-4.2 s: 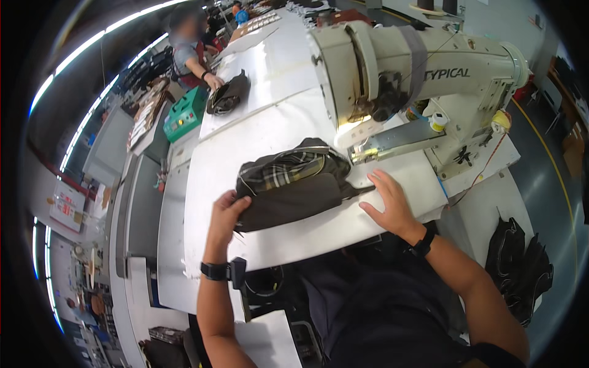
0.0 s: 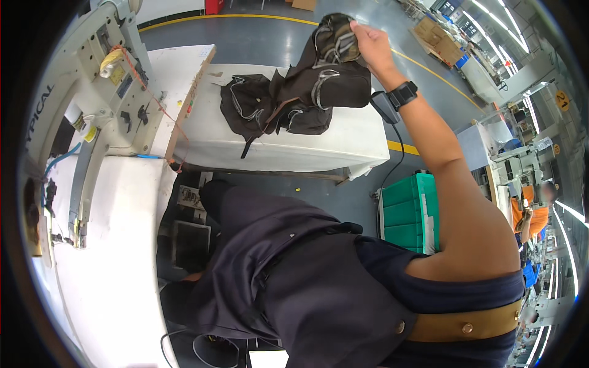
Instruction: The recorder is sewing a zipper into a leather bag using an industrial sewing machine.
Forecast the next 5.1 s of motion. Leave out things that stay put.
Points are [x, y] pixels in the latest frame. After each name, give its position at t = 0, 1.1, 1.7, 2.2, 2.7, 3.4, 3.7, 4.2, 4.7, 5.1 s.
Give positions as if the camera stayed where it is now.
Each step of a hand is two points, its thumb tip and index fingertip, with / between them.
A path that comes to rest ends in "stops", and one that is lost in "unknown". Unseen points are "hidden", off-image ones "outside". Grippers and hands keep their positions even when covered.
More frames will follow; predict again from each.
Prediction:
dark olive zippered bag with plaid lining: [333, 64] [223, 260] [211, 309] [198, 360] outside [208, 346] [210, 299] [205, 285] stops
left hand: outside/[137, 335] [204, 285]/[190, 269] [242, 367]/[197, 305] outside outside/[162, 367] outside/[151, 360] [174, 347]/[177, 329] [176, 335]/[178, 316] [182, 326]/[177, 317] [180, 327]/[177, 319]
right hand: [350, 26]/[348, 40] [210, 223]/[177, 229] [175, 293]/[164, 270] outside [129, 346]/[119, 344] [180, 339]/[172, 348] [223, 309]/[215, 309] [197, 306]/[197, 300] [178, 303]/[190, 312] [176, 303]/[189, 311]

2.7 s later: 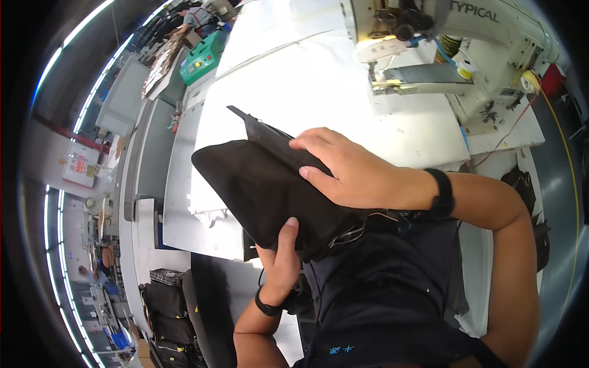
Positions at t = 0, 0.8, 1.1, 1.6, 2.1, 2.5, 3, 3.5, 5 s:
dark olive zippered bag with plaid lining: [276, 189] [354, 269] [379, 245] [382, 232] [382, 232] [382, 233] [382, 235] [381, 234] [276, 156]
left hand: [290, 223]/[280, 200] [285, 210]/[290, 191] [315, 215]/[327, 210] [324, 212]/[336, 205] [335, 217]/[338, 207] [332, 214]/[333, 206] [346, 220]/[343, 210] [345, 222]/[341, 202] [189, 113]/[200, 97]
right hand: [305, 170]/[295, 153] [349, 237]/[334, 228] [376, 262]/[374, 254] [365, 232]/[363, 225] [361, 211]/[352, 223] [362, 210]/[352, 222] [363, 211]/[351, 219] [363, 208]/[352, 218] [192, 118]/[205, 115]

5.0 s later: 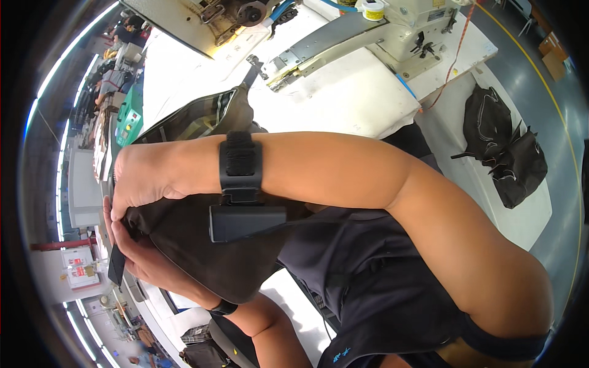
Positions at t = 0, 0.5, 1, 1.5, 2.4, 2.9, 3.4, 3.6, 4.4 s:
dark olive zippered bag with plaid lining: [207, 207] [262, 165] [282, 143] [280, 151] [290, 142] [301, 143] [282, 148] [279, 146] [293, 141]
left hand: [113, 219]/[116, 194] [195, 149]/[195, 140] [210, 131]/[208, 114] [208, 132]/[206, 115] [226, 96]/[230, 82] [231, 88]/[238, 80] [192, 118]/[200, 103] [203, 118]/[208, 105] [220, 94]/[228, 80]
right hand: [120, 216]/[131, 203] [219, 141]/[225, 136] [270, 83]/[279, 75] [262, 130]/[266, 120] [272, 101]/[287, 103] [273, 95]/[284, 94] [234, 123]/[243, 121] [237, 125]/[244, 122] [269, 105]/[285, 106]

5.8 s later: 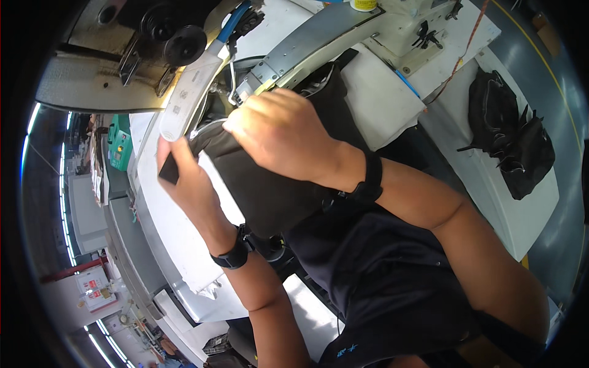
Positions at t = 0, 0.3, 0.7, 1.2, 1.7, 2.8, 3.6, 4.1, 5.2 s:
dark olive zippered bag with plaid lining: [271, 161] [280, 160] [294, 160] [303, 163] [299, 164] [296, 150] [305, 148] [315, 146] [317, 136]
left hand: [178, 129]/[185, 117] [197, 131]/[199, 122] [164, 136]/[192, 94] [252, 121]/[233, 119] [239, 75]/[223, 64] [212, 118]/[211, 104] [219, 109]/[236, 97] [223, 111]/[228, 98] [240, 108]/[231, 104]
right hand: [238, 129]/[241, 125] [249, 135]/[258, 133] [261, 143]/[278, 142] [261, 162]/[277, 158] [259, 133]/[286, 133] [263, 103]/[286, 104] [279, 91]/[295, 99] [278, 92]/[284, 88] [255, 88]/[259, 85]

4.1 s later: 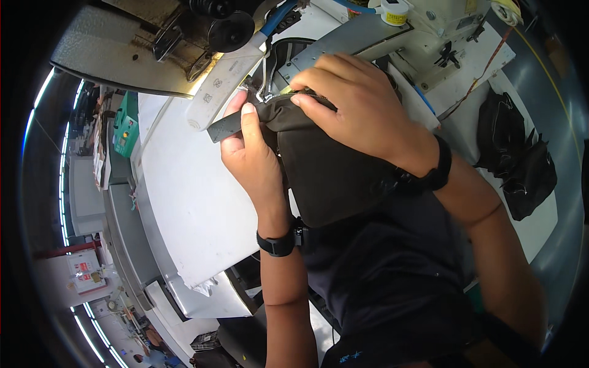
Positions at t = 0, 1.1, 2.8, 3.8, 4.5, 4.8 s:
left hand: [242, 107]/[246, 95] [260, 107]/[250, 101] [267, 109]/[251, 105] [266, 108]/[255, 100] [261, 109]/[252, 97] [265, 111]/[249, 98]
right hand: [302, 95]/[307, 92] [278, 88]/[282, 85] [279, 93]/[281, 92] [280, 88]/[283, 88] stops

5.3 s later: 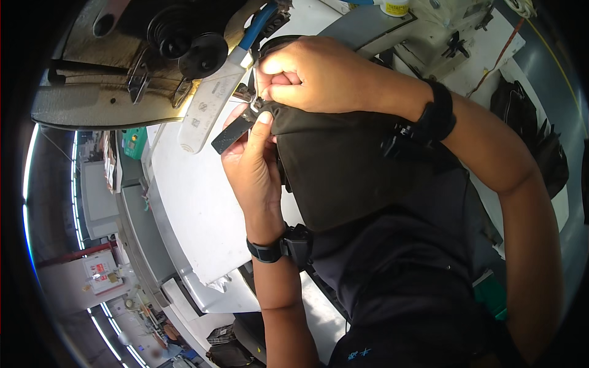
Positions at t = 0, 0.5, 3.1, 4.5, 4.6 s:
left hand: [265, 115]/[251, 100] [264, 112]/[248, 99] [252, 125]/[250, 115] [273, 109]/[252, 97] [273, 110]/[251, 98]
right hand: [279, 91]/[279, 93] [276, 89]/[276, 93] outside [273, 91]/[280, 86] [274, 90]/[280, 86]

